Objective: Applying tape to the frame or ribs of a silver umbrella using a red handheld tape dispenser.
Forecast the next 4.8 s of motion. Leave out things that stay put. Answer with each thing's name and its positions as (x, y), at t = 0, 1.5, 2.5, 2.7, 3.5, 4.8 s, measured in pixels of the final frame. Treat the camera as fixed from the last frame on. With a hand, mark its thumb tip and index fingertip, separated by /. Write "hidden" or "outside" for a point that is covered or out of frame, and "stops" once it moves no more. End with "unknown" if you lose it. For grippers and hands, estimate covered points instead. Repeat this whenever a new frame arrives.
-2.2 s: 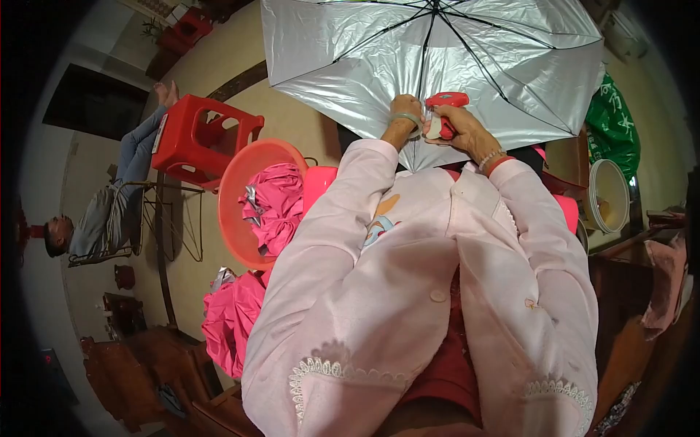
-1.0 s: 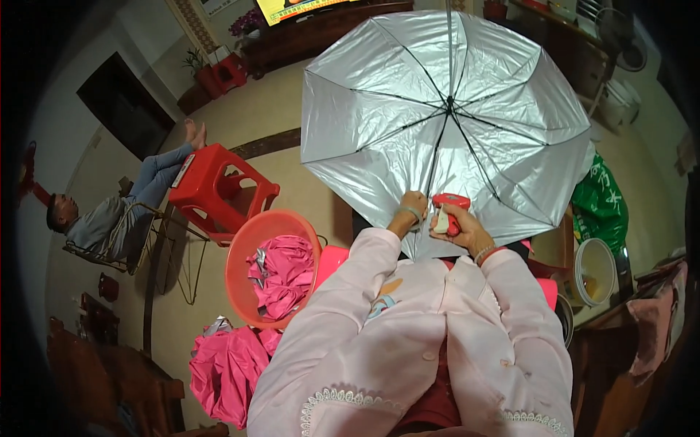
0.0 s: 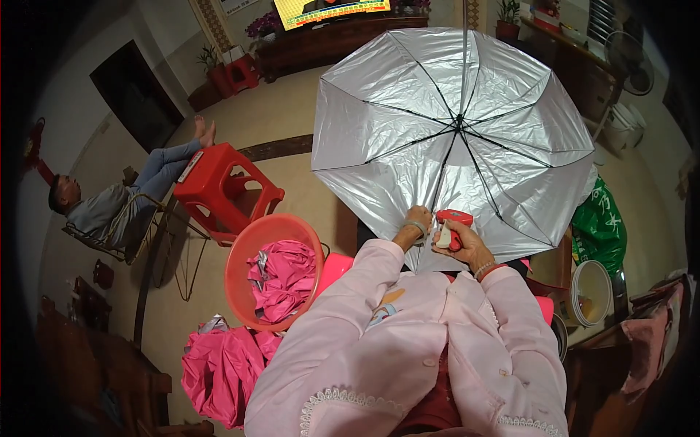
open silver umbrella: (458, 127) (458, 127) (455, 143) (454, 146) (457, 129) (459, 127)

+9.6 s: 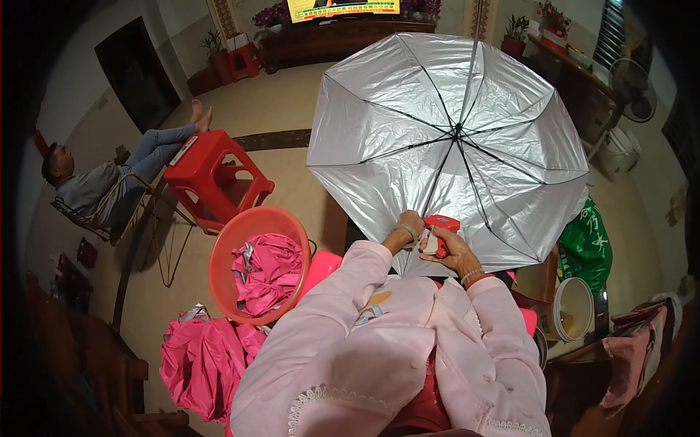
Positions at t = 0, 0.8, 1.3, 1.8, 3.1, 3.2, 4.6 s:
left hand: (419, 222)/(416, 226) (419, 222)/(416, 228) (420, 221)/(416, 228) (419, 222)/(416, 229) (420, 222)/(418, 228) (421, 222)/(420, 228) (408, 212)/(407, 219)

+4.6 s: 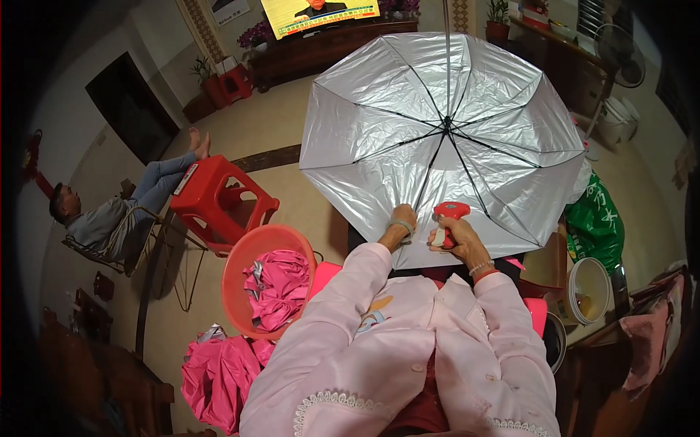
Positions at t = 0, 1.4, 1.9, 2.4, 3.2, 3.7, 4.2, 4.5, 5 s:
open silver umbrella: (446, 130) (442, 136) (446, 135) (437, 159) (435, 160) (434, 166) stops
red handheld tape dispenser: (450, 217) (470, 215) (458, 214) (448, 215) (445, 222) stops
left hand: (410, 212)/(410, 218) (428, 219)/(420, 218) (421, 209)/(416, 210) (420, 217)/(419, 218) (419, 217)/(418, 218) (421, 217)/(423, 226) (422, 223)/(421, 230) (420, 222)/(418, 228) (420, 218)/(421, 223)
right hand: (440, 219)/(436, 220) (462, 215)/(458, 214) (453, 214)/(447, 215) (439, 217)/(435, 218) stops

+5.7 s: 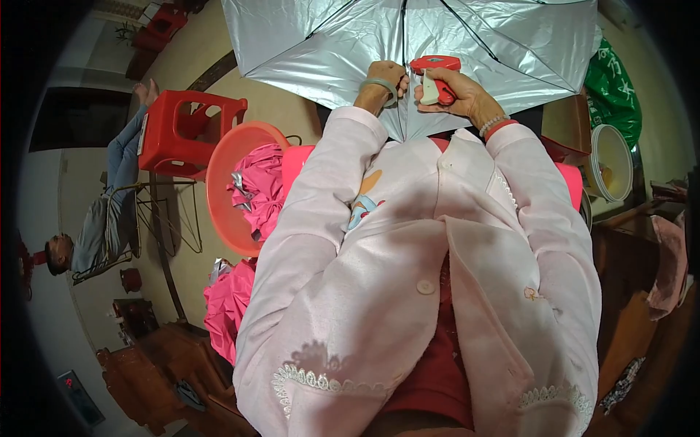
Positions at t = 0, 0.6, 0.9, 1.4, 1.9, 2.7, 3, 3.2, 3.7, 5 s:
open silver umbrella: (407, 11) outside outside outside outside outside outside outside stops
left hand: (404, 71)/(407, 77) (405, 71)/(409, 78) (404, 71)/(409, 78) (405, 71)/(410, 78) (405, 73)/(408, 81) (411, 71)/(415, 79) (417, 75)/(415, 77) (417, 83)/(415, 80) (421, 74)/(413, 77) (417, 77)/(416, 83)

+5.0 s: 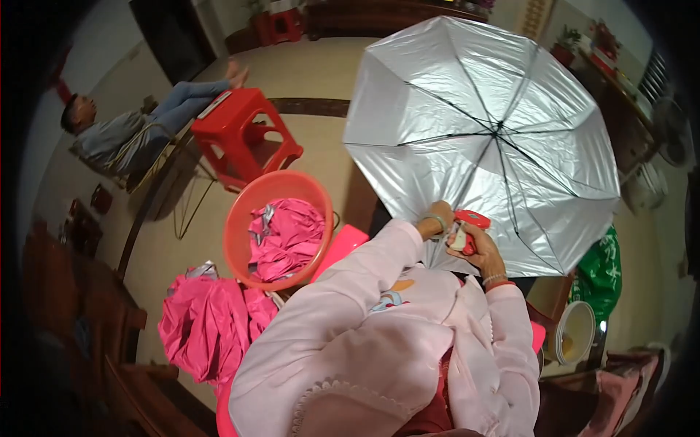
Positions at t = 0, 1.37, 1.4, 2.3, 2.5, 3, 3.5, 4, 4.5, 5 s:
red handheld tape dispenser: (469, 225) (466, 224) (466, 224) (466, 225) (468, 224) (466, 225) (468, 226) (465, 223) (480, 203) (515, 204)
left hand: (450, 218)/(446, 222) (445, 213)/(445, 220) (445, 213)/(445, 220) (446, 212)/(445, 221) (446, 212)/(446, 221) (447, 213)/(447, 223) (448, 215)/(448, 223) (442, 209)/(442, 213) (434, 192)/(430, 194) (389, 150)/(386, 149)
right hand: (465, 223)/(457, 222) (460, 221)/(451, 224) (461, 222)/(451, 224) (461, 222)/(451, 223) (461, 223)/(452, 223) (461, 222)/(453, 224) (461, 226)/(454, 227) (456, 225)/(453, 224) (474, 212)/(471, 210) (511, 216)/(518, 213)

